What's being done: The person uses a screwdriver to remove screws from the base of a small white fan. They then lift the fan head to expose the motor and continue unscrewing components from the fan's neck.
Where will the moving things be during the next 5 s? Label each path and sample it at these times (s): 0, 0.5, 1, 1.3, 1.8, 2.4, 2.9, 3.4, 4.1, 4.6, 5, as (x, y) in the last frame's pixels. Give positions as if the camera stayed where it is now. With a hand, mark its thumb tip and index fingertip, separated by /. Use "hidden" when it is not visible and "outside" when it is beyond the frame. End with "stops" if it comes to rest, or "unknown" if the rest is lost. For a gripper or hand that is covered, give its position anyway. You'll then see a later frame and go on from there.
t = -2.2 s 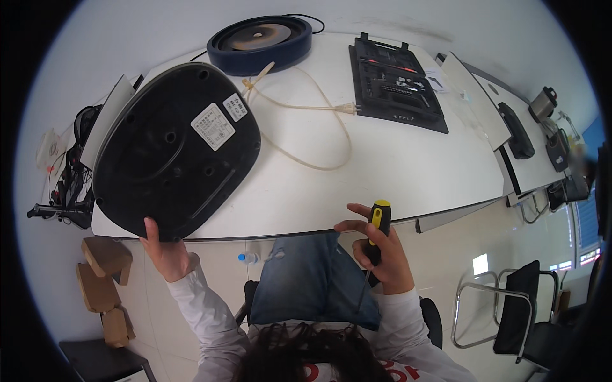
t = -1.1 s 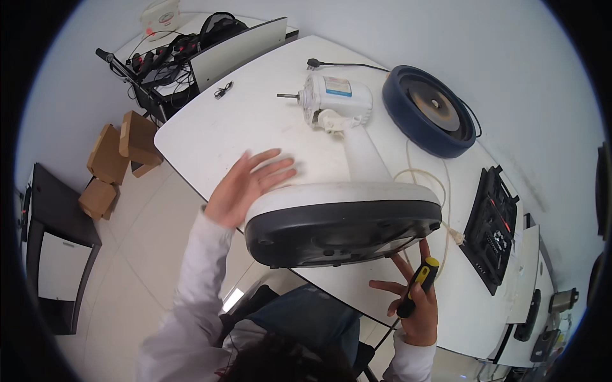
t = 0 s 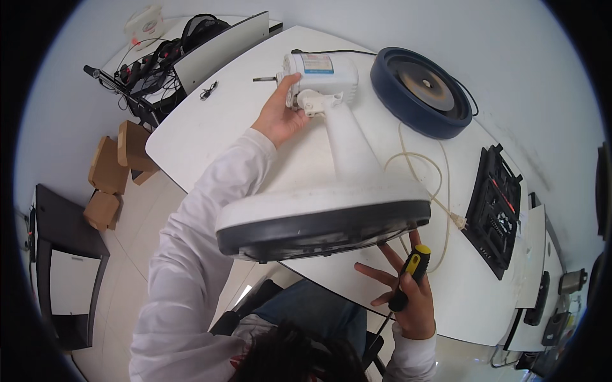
small white fan: (350, 148) (367, 135) (372, 163) (372, 152) (362, 142) (348, 125) (378, 141) stops
black and yellow screwdriver: (401, 296) (399, 291) (377, 278) (387, 263) (389, 238) (475, 291) (497, 274) (492, 267) (459, 309) (422, 315) (469, 361)
left hand: (298, 74)/(306, 80) (309, 10)/outside (368, 75)/outside (365, 79)/outside (321, 77)/(313, 2) (248, 21)/(266, 4) (295, 114)/(293, 61) (308, 248)/(293, 217) (394, 283)/(407, 276) (393, 285)/(401, 280) (397, 286)/(406, 278)
right hand: (409, 269)/(409, 230) (426, 247)/(404, 236) (381, 250)/(382, 224) (376, 238)/(378, 220) (370, 220)/(373, 207) (500, 260)/(494, 255) (492, 269)/(501, 260) (487, 264)/(499, 254) (457, 293)/(464, 290) (408, 303)/(418, 303) outside/(495, 368)

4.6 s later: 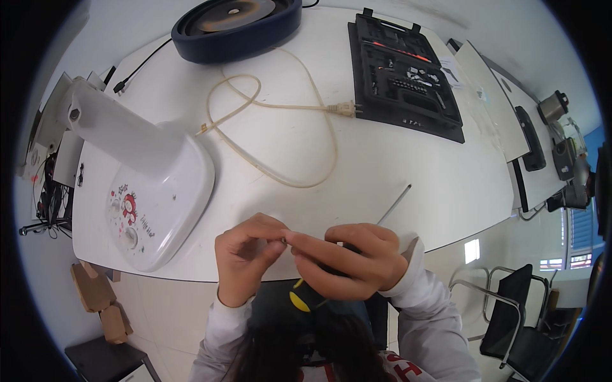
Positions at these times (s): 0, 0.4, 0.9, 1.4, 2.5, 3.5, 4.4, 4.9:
black and yellow screwdriver: (335, 267) (461, 300) (458, 274) (453, 137) (442, 130) (432, 158) (501, 184) (490, 156)
small metal screw: (286, 243) (287, 235) (294, 236) (288, 237) hidden (391, 118) stops
small metal screw: hidden hidden hidden hidden hidden (411, 128) (388, 133) (373, 137)
left hand: (282, 244)/(284, 234) (289, 242)/(286, 229) (293, 243)/(290, 230) (286, 244)/(287, 231) (377, 118)/(379, 113) (407, 133)/(409, 134) (352, 126)/(361, 131) (363, 135)/(371, 136)
right hand: (308, 260)/(307, 259) (456, 381)/(512, 304) (518, 308)/(512, 261) (434, 126)/(449, 117) (432, 125)/(443, 115) (421, 141)/(427, 134) (535, 204)/(526, 167) (522, 151)/(502, 142)

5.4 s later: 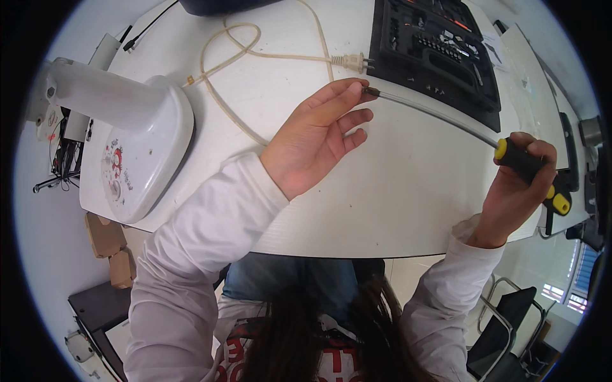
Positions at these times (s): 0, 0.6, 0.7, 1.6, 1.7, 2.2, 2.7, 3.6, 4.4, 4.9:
black and yellow screwdriver: (512, 156) (495, 162) (491, 160) (405, 149) (370, 155) (143, 228) (122, 211) (102, 204) (85, 211) (75, 213)
small metal screw: (365, 90) (355, 85) (353, 82) (229, 8) (175, 12) hidden hidden (29, 141) stops
left hand: (352, 85)/(365, 87) (341, 79)/(356, 84) (341, 78)/(355, 84) (256, 12)/(271, 12) (213, 15)/(230, 9) (61, 113)/(57, 105) (56, 116)/(55, 106) (58, 114)/(66, 92) (61, 113)/(67, 92) (57, 120)/(65, 97)
right hand: (552, 171)/(530, 144) (514, 186)/(510, 147) (508, 190)/(506, 145) (403, 257)/(450, 144) (368, 242)/(418, 167) (182, 297)/(173, 292) (164, 272)/(144, 282) (167, 281)/(125, 307) (146, 288)/(114, 324) (129, 300)/(92, 324)

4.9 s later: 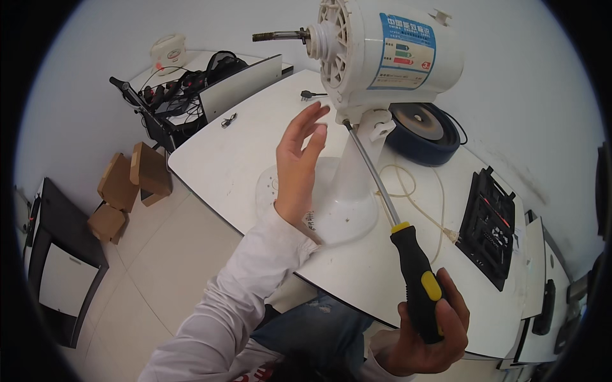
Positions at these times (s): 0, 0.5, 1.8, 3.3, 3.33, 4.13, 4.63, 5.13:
small white fan: (363, 151) (366, 150) (368, 154) (420, 186) stops
black and yellow screwdriver: (405, 243) (396, 248) (445, 227) (509, 267) (510, 267) (511, 266) (511, 269) (514, 263)
left hand: (326, 127)/(322, 109) (344, 131)/(337, 107) (354, 132)/(344, 111) (403, 199)/(427, 157) (403, 201)/(427, 157) (398, 205)/(427, 161) stops
right hand: (401, 303)/(446, 297) (384, 320)/(430, 295) (457, 275)/(491, 247) (527, 293)/(535, 271) (527, 292)/(534, 272) (533, 285)/(533, 270) (537, 288)/(526, 285) (532, 291)/(535, 277)

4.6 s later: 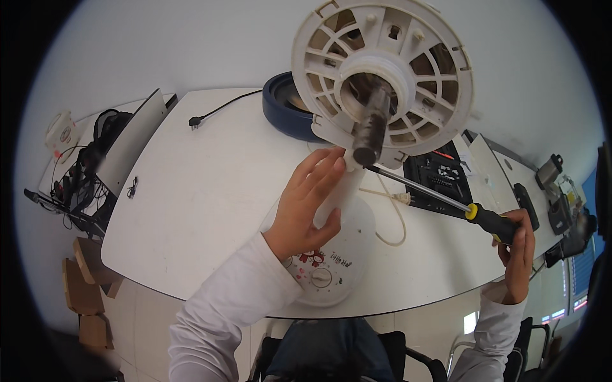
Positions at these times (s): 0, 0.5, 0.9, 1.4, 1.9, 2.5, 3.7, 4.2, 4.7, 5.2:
black and yellow screwdriver: (480, 216) (481, 210) (474, 219) (478, 221) (483, 214) (484, 211) (467, 229) (475, 212) (464, 238) (475, 222)
right hand: (517, 226)/(502, 222) (513, 232)/(509, 212) (503, 240)/(505, 205) (517, 219)/(496, 222) (519, 226)/(504, 223) (500, 237)/(508, 212) (496, 225)/(475, 232) (478, 233)/(496, 211) (490, 236)/(472, 245) (479, 247)/(498, 220)

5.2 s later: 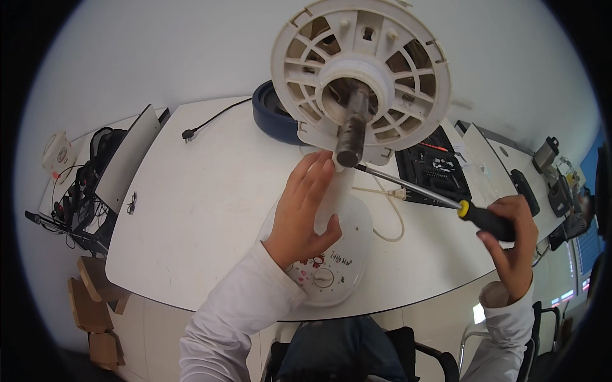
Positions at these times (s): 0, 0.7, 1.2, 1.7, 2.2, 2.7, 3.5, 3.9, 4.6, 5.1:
small white fan: (336, 186) (336, 186) (335, 187) (333, 183) (336, 187) (334, 187) (333, 187) (334, 190) (324, 175) (325, 163)
black and yellow screwdriver: (471, 213) (463, 225) (466, 224) (457, 218) (454, 235) (465, 205) (457, 224) (449, 226) (434, 322) (485, 293)
right hand: (477, 238)/(494, 209) (486, 224)/(476, 235) (467, 245)/(481, 218) (455, 237)/(462, 209) (470, 239)/(450, 241) (463, 224)/(475, 197) (475, 206)/(452, 227) (459, 244)/(442, 235) (436, 330)/(429, 321) (482, 295)/(478, 291)

